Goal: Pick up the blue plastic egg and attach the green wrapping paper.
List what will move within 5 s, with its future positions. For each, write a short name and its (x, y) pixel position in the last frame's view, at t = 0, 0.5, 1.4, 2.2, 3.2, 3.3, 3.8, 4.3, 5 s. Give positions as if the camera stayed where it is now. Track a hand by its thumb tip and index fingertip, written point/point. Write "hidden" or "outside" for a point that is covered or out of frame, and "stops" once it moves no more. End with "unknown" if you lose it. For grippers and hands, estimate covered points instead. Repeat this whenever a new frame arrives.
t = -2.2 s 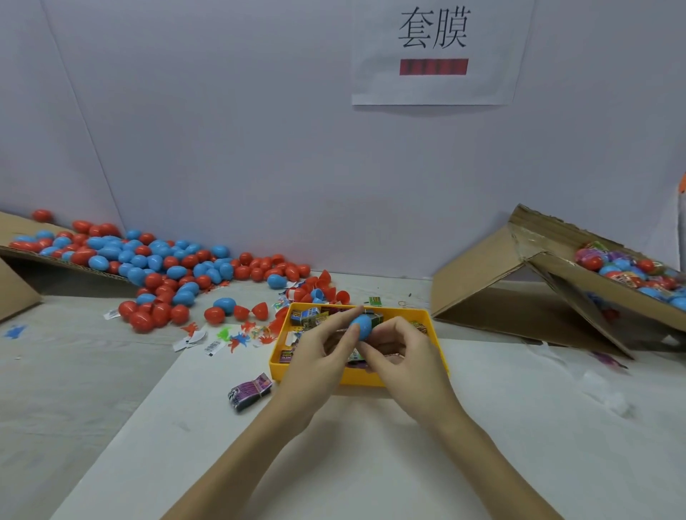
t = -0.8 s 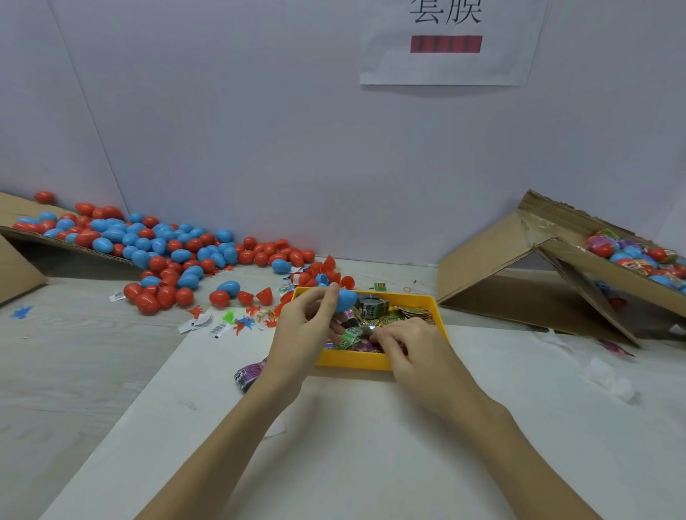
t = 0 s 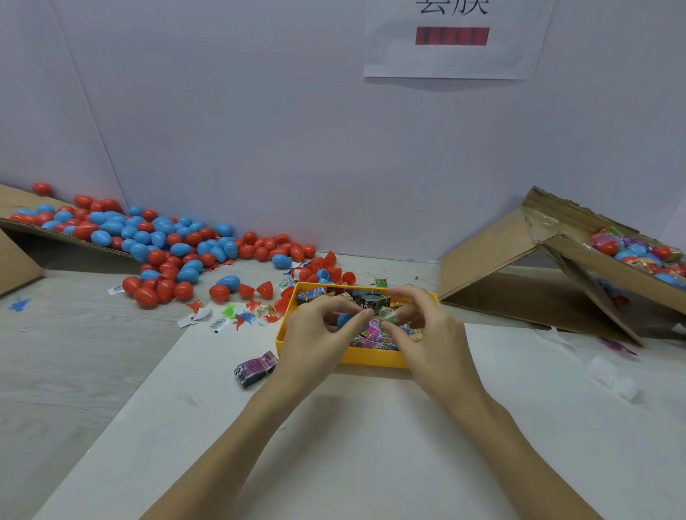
blue plastic egg: (345, 321) (346, 313) (370, 303) (365, 304) (372, 310) (371, 308) (372, 303) stops
green printed wrapper sleeve: (388, 315) (366, 321) (395, 310) (390, 314) (389, 315) (386, 309) stops
left hand: (369, 309)/(368, 310) (363, 305)/(368, 302) (372, 306)/(364, 276) (369, 307)/(367, 284) (379, 320)/(372, 290) (378, 319)/(372, 293) (377, 316)/(373, 286) stops
right hand: (381, 323)/(388, 290) (369, 312)/(377, 283) (398, 304)/(393, 307) (396, 304)/(390, 317) (392, 305)/(384, 310) (388, 306)/(382, 305) (389, 303)/(393, 291) stops

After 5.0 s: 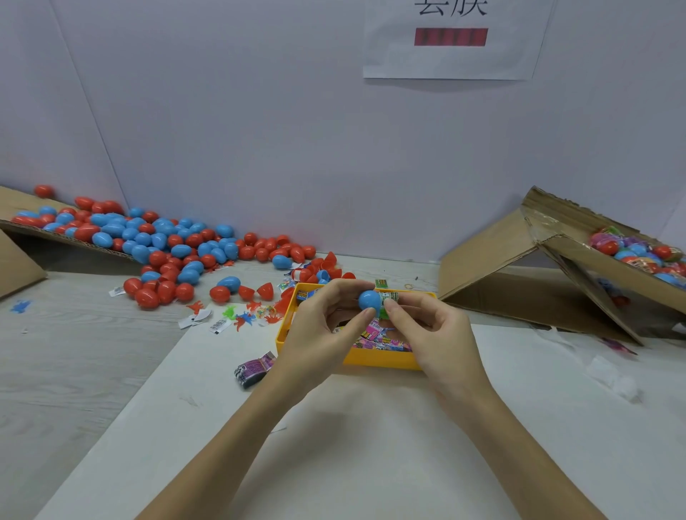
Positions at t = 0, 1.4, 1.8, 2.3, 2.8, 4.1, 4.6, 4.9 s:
green printed wrapper sleeve: (386, 306) (382, 308) (378, 315) (376, 316) (376, 318) (379, 313) (380, 306) (380, 307)
left hand: (374, 313)/(371, 286) (373, 312)/(376, 274) (367, 306)/(378, 278) (362, 305)/(376, 285) (364, 304)/(377, 295) (373, 308)/(378, 292) (371, 303)/(372, 291) (368, 307)/(372, 288)
right hand: (389, 300)/(391, 292) (383, 301)/(366, 299) (377, 302)/(358, 304) (375, 304)/(354, 313) (377, 306)/(357, 312) (384, 301)/(368, 298) (374, 314)/(378, 294) (384, 307)/(379, 298)

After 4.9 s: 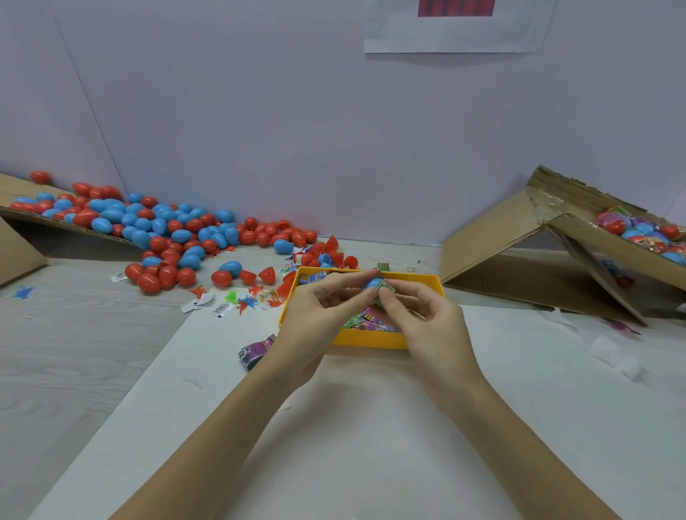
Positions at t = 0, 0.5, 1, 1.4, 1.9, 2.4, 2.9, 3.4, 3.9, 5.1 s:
green printed wrapper sleeve: (383, 288) (385, 291) (386, 288) (385, 290) (384, 298) (382, 299) (378, 302) (370, 295) (364, 286) (377, 293)
left hand: (370, 288)/(375, 270) (378, 296)/(371, 283) (372, 297)/(367, 288) (370, 298)/(367, 291) (375, 304)/(368, 299) (365, 305)/(367, 288) (370, 297)/(370, 285) (361, 278)/(373, 272) (353, 274)/(365, 269) (362, 280)/(372, 285)
right hand: (387, 288)/(382, 280) (394, 285)/(382, 281) (385, 293)/(385, 280) (383, 296)/(386, 284) (378, 301)/(387, 293) (378, 301)/(383, 295) (386, 295)/(381, 293) (383, 287)/(369, 288) (373, 297)/(375, 280) (369, 302)/(378, 287)

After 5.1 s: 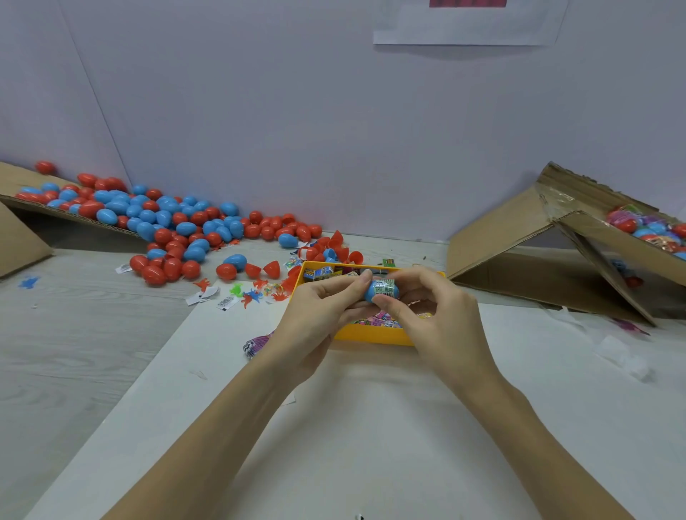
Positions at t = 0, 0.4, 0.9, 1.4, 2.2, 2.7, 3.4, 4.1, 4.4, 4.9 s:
green printed wrapper sleeve: (384, 288) (389, 291) (390, 292) (399, 283) (407, 281) (410, 286) (403, 290) stops
left hand: (369, 275)/(379, 281) (372, 277)/(380, 280) (363, 270)/(377, 276) (363, 270)/(374, 275) (378, 287)/(384, 271) (380, 289)/(387, 278) (371, 277)/(382, 284) (373, 280)/(382, 280) stops
right hand: (376, 297)/(385, 282) (383, 300)/(390, 285) (381, 297)/(390, 292) (393, 287)/(403, 279) (400, 285)/(400, 268) (399, 288)/(401, 282) (395, 290)/(390, 276) (395, 291)/(391, 278) (399, 290)/(389, 271) (397, 293)/(390, 271)

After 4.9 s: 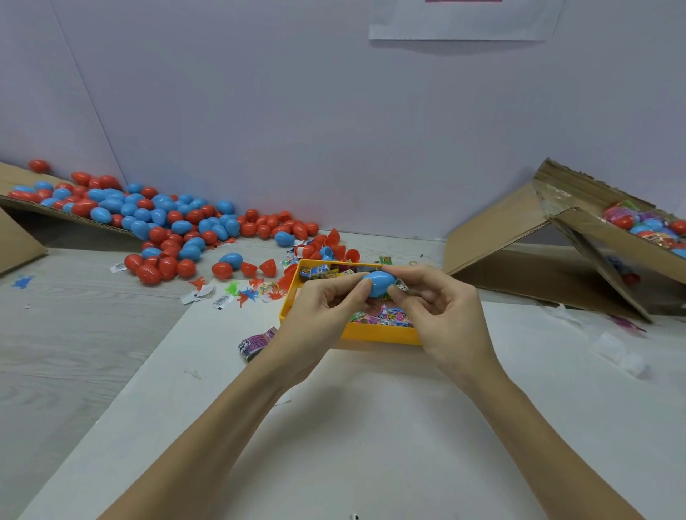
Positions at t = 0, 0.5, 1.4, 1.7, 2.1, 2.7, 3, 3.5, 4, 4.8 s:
blue plastic egg: (379, 283) (363, 277) (367, 281) (367, 281) (373, 281) (374, 277) (374, 278) (376, 275) (375, 281) (384, 297)
green printed wrapper sleeve: (400, 285) (397, 286) (393, 293) (393, 290) (390, 284) (389, 272) (388, 278) (386, 282) (384, 291) (383, 294)
left hand: (368, 280)/(381, 271) (358, 273)/(366, 263) (365, 281)/(363, 258) (366, 280)/(363, 258) (375, 291)/(374, 254) (373, 285)/(372, 247) (375, 286)/(376, 247) (383, 291)/(374, 248) (374, 285)/(384, 259) (367, 283)/(385, 267)
right hand: (392, 291)/(385, 268) (388, 291)/(391, 281) (400, 280)/(384, 285) (402, 277)/(384, 282) (390, 284)/(384, 273) (395, 277)/(398, 264) (394, 278)/(394, 266) (392, 274)/(373, 272) (381, 279)/(362, 280) (379, 280)/(356, 293)

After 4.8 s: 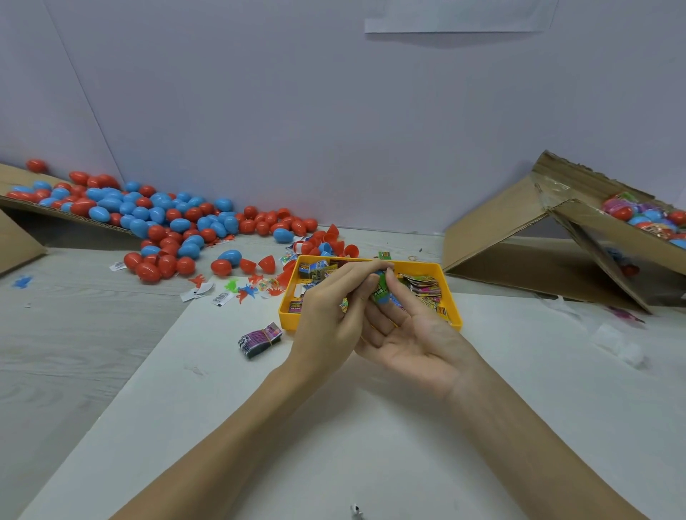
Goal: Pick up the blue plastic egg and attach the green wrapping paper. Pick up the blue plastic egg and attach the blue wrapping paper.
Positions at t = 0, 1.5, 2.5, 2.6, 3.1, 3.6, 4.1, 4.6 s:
blue plastic egg: (382, 291) (388, 293) (631, 180) (663, 198) hidden hidden hidden hidden
green printed wrapper sleeve: (381, 287) (394, 295) (626, 180) (660, 199) hidden hidden hidden hidden
blue plastic egg: (283, 235) (283, 235) (283, 235) (283, 235) (283, 235) (314, 241) (351, 248) (381, 278)
left hand: (366, 278)/(383, 262) (376, 307)/(377, 242) (373, 296)/(372, 270) (361, 298)/(360, 274) (309, 249)/(302, 249) (286, 241)/(288, 238) (357, 253)/(348, 233) (374, 279)/(381, 264)
right hand: (377, 274)/(354, 288) (376, 289)/(367, 284) (536, 160)/(516, 167) (483, 205)/(467, 207) (424, 271)/(408, 263) (424, 270)/(410, 262) (423, 268)/(409, 260) (392, 279)/(387, 258)

